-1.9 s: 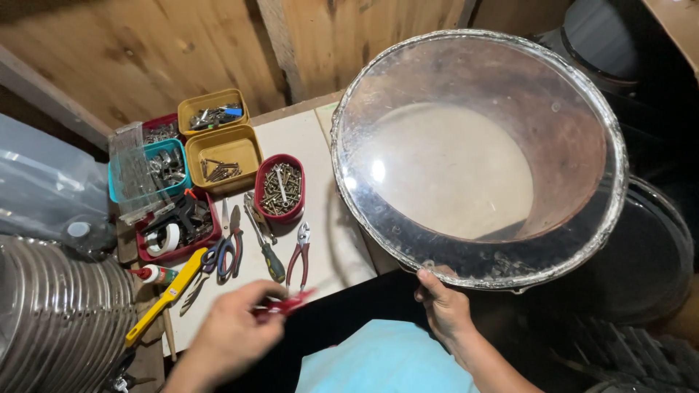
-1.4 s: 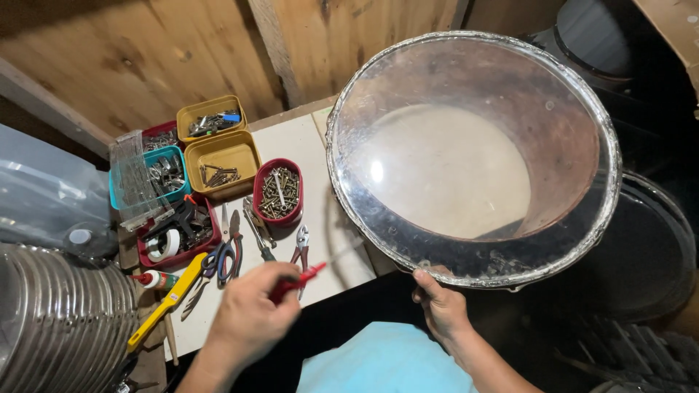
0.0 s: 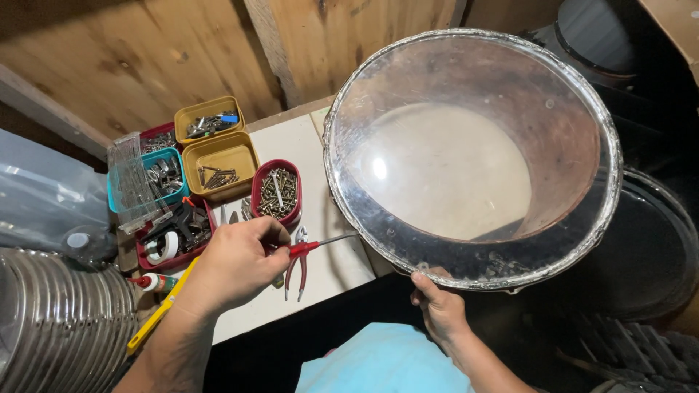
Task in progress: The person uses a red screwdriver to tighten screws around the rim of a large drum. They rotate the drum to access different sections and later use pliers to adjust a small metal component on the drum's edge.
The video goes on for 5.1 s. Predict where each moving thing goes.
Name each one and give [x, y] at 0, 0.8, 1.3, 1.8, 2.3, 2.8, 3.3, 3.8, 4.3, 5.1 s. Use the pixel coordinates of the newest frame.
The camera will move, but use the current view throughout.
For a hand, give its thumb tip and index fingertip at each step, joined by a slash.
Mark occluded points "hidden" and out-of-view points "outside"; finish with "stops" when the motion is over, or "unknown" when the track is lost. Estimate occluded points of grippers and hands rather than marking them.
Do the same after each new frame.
red-handled screwdriver: [306, 247] [348, 195] [358, 195] [366, 186] [371, 184] [341, 187] [197, 284] [223, 317] [230, 304] [233, 289]
left hand: [286, 251]/[289, 251] [353, 196]/[342, 198] [370, 171]/[366, 171] [380, 162]/[379, 163] [392, 158]/[387, 159] [348, 155]/[343, 161] [179, 289]/[182, 292] [220, 338]/[217, 333] [224, 314]/[224, 303] [223, 302]/[217, 291]
right hand: [414, 275]/[424, 288] [416, 274]/[424, 281] [415, 275]/[431, 287] [415, 276]/[436, 295] [415, 276]/[431, 292] [415, 277]/[439, 301] [415, 274]/[431, 286] [417, 274]/[435, 295] [413, 277]/[420, 282] [437, 300]/[437, 293]

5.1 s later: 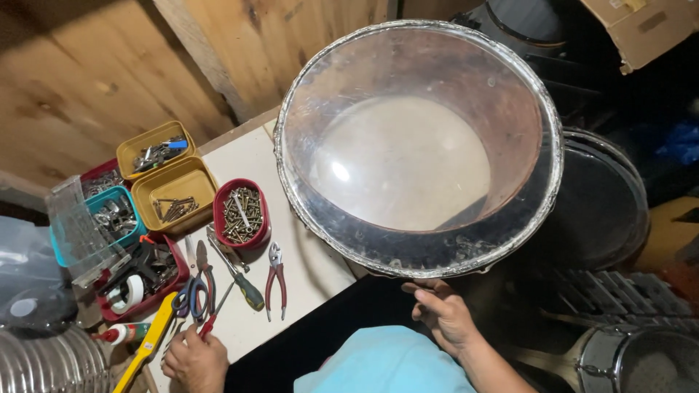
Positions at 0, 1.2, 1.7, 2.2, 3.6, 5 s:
left hand: [203, 337]/[194, 327] [228, 346]/[206, 338] [261, 305]/[236, 297] [383, 260]/[365, 268] [326, 254]/[328, 253] [291, 226]/[303, 224]
right hand: [416, 292]/[415, 284] [462, 292]/[454, 283] [458, 285]/[446, 279] [430, 275]/[421, 269] [519, 258]/[499, 257] [556, 163]/[535, 177]

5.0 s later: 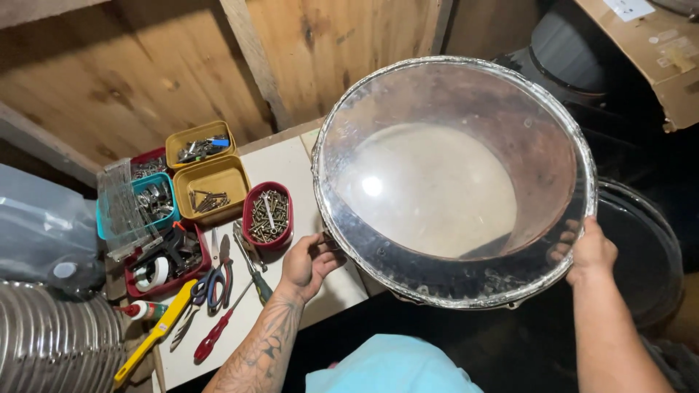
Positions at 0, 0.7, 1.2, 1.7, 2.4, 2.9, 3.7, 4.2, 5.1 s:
red-handled screwdriver: [222, 324] [222, 324] [223, 318] [212, 333] [250, 272] [263, 262] [278, 243] [266, 248] [280, 228]
left hand: [319, 237]/[330, 236] [304, 239]/[314, 243] [242, 345]/[225, 320] [195, 355]/[195, 339] [243, 293]/[229, 266] [253, 281]/[242, 254] [281, 253]/[270, 230] [256, 256]/[248, 236] [290, 233]/[282, 215]
right hand: [591, 213]/[567, 225] [611, 260]/[596, 258] [410, 303]/[412, 319] [362, 267]/[358, 262] [367, 260]/[372, 263] [365, 261]/[367, 264] [362, 260]/[364, 265] [363, 261]/[366, 264] [364, 257]/[361, 273]

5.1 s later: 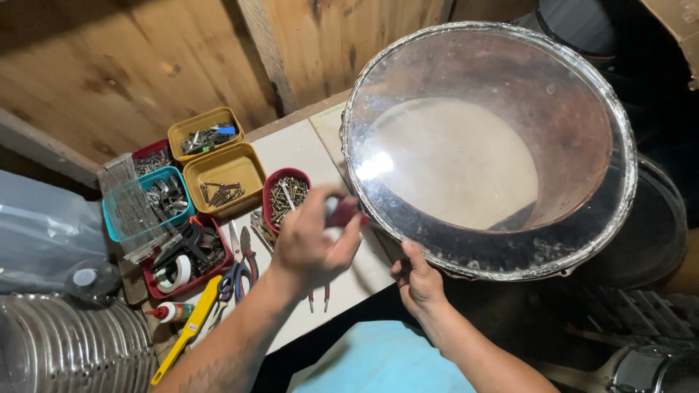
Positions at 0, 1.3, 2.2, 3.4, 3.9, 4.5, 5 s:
red-handled screwdriver: [347, 213] [410, 163] [324, 197] [249, 318] stops
slip-joint pliers with dark red handles: [320, 286] [320, 286] [320, 286] [320, 286] [313, 259] [356, 280] [383, 264]
left hand: [357, 217]/[348, 198] [416, 157]/[411, 143] [333, 212]/[327, 180] [311, 307]/[301, 295] [326, 278]/[320, 264] [357, 309]/[361, 309] [350, 312]/[367, 296]

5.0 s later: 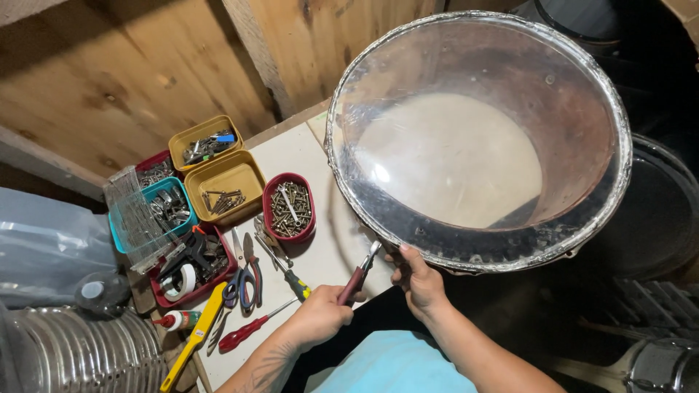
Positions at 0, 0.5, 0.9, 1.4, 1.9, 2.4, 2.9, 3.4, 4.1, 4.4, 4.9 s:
large drum with clear head: [477, 143] [479, 142] [480, 143] [481, 142] [481, 142] [477, 147] [477, 147] [470, 156] [479, 159] [486, 153] [490, 141]
slip-joint pliers with dark red handles: [358, 277] [365, 272] [366, 265] [369, 261] [343, 274] [352, 281] [340, 251] [340, 267] stops
left hand: [348, 317]/[366, 300] [354, 306]/[369, 297] [363, 290]/[360, 295] [360, 290]/[359, 298] [345, 300]/[334, 304] [356, 300]/[347, 296] [342, 252]/[339, 252] [324, 169]/[330, 170] [333, 155]/[333, 151] [384, 212]/[366, 202] [425, 242]/[400, 236]
right hand: [403, 246]/[396, 253] [403, 246]/[395, 252] [402, 244]/[388, 261] [400, 243]/[395, 260] [401, 249]/[398, 256] [413, 275]/[410, 269] [531, 285]/[530, 283] [639, 189]/[638, 189] [625, 216]/[610, 222] [626, 140]/[624, 132] [654, 152]/[658, 146]

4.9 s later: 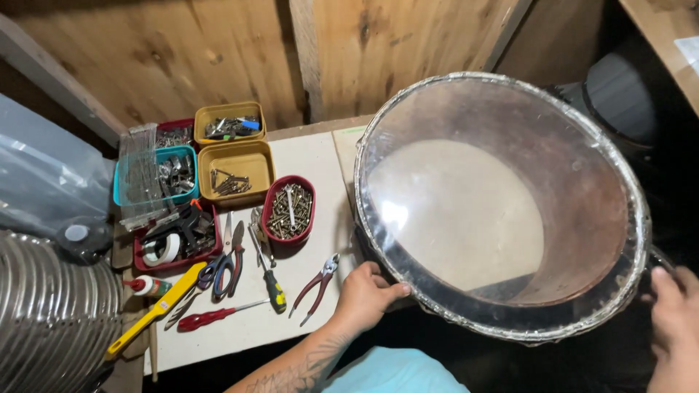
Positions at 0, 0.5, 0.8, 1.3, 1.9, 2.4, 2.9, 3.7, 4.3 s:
slip-joint pliers with dark red handles: [321, 283] [321, 283] [320, 283] [325, 283] [322, 306] [286, 242] [343, 177] [357, 169] [351, 177]
left hand: [409, 289]/[387, 274] [299, 323]/[282, 314] [316, 329]/[302, 316] [325, 318]/[316, 311] [304, 319]/[304, 332] [303, 254]/[289, 244] [343, 174]/[353, 157] [344, 177]/[368, 145] [344, 182]/[368, 145]
right hand: [658, 269]/[664, 263] [648, 336]/[643, 329] [646, 331]/[656, 322] [655, 309]/[662, 295] [373, 344]/[362, 319] [308, 251]/[301, 245] [357, 186]/[356, 151] [369, 176]/[361, 158] [365, 186]/[364, 164]

